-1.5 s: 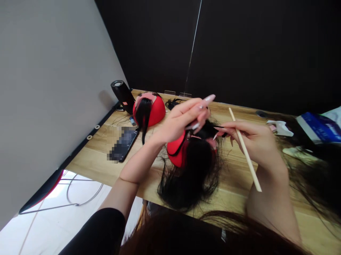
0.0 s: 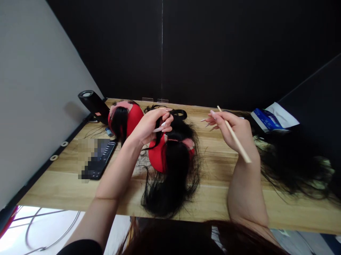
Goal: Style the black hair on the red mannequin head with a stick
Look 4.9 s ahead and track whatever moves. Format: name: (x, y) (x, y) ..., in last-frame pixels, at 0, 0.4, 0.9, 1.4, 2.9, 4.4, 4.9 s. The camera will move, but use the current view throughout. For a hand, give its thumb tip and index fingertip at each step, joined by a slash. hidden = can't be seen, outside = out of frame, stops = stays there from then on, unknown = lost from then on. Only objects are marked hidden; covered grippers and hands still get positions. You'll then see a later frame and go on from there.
thin wooden stick: (233, 134) (255, 132) (218, 123) (207, 125) (196, 117) (199, 119) (199, 120)
thin lock of black hair: (158, 130) (156, 140) (154, 150) stops
left hand: (172, 111)/(163, 121) (177, 132)/(174, 142) (177, 151)/(172, 157) stops
right hand: (214, 116)/(207, 116) (245, 106)/(215, 103) (191, 121)/(189, 127) (187, 125)/(188, 133) (178, 128)/(182, 133) (182, 126)/(184, 134) (185, 125)/(183, 133)

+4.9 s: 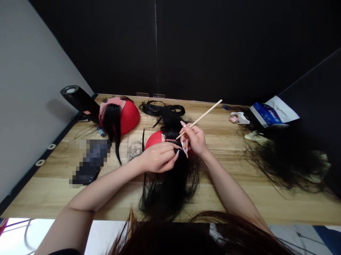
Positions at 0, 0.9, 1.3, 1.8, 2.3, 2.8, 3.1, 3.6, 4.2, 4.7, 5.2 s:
thin wooden stick: (199, 119) (200, 121) (199, 122) (196, 124) (198, 122) (196, 121) (195, 121) (198, 120) (196, 121) (196, 118) (210, 117)
left hand: (176, 156)/(170, 163) (176, 138)/(169, 141) (173, 141)/(171, 143) (172, 144)/(165, 147) (173, 138)/(162, 149) (174, 133)/(161, 143) (173, 132)/(162, 142) (171, 128)/(159, 139) stops

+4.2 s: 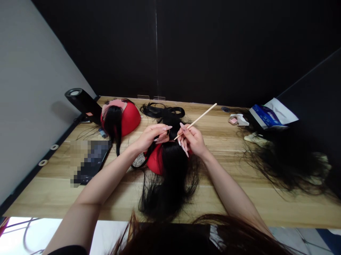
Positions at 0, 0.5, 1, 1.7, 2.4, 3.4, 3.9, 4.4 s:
thin wooden stick: (195, 122) (194, 119) (208, 118) (244, 113) (318, 115) (195, 149) (209, 146) (199, 151)
thin lock of black hair: (151, 150) (151, 151) (151, 149) (139, 139) (143, 135) (166, 140) (177, 134) (181, 138)
left hand: (169, 128)/(159, 139) (172, 130)/(160, 140) (170, 129)/(159, 140) (148, 111)/(138, 124) (155, 114)/(150, 127) (172, 137)/(170, 147) (172, 130)/(168, 143) (175, 137)/(179, 142)
right hand: (183, 127)/(180, 133) (182, 124)/(181, 133) (182, 130)/(179, 133) (199, 124)/(196, 130) (330, 105)/(308, 109) (175, 136)/(169, 136) (191, 131)/(186, 114) (178, 142)/(173, 125)

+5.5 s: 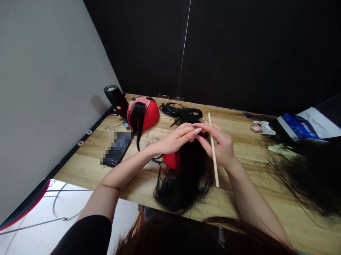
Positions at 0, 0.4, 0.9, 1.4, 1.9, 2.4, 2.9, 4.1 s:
thin wooden stick: (213, 149) (211, 147) (218, 153) (224, 160) (222, 146) (215, 154) (221, 150) (215, 150)
left hand: (199, 132)/(195, 142) (197, 134)/(194, 144) (197, 134)/(192, 140) (198, 137)/(190, 145) (195, 137)/(191, 143) (197, 137)/(190, 143) (193, 143)/(185, 156) (194, 133)/(191, 140)
right hand: (199, 136)/(195, 125) (199, 135)/(194, 126) (195, 144)/(198, 128) (200, 143)/(195, 138) (204, 140)/(203, 125) (204, 139)/(197, 129) (207, 135)/(199, 132) (198, 136)/(195, 124)

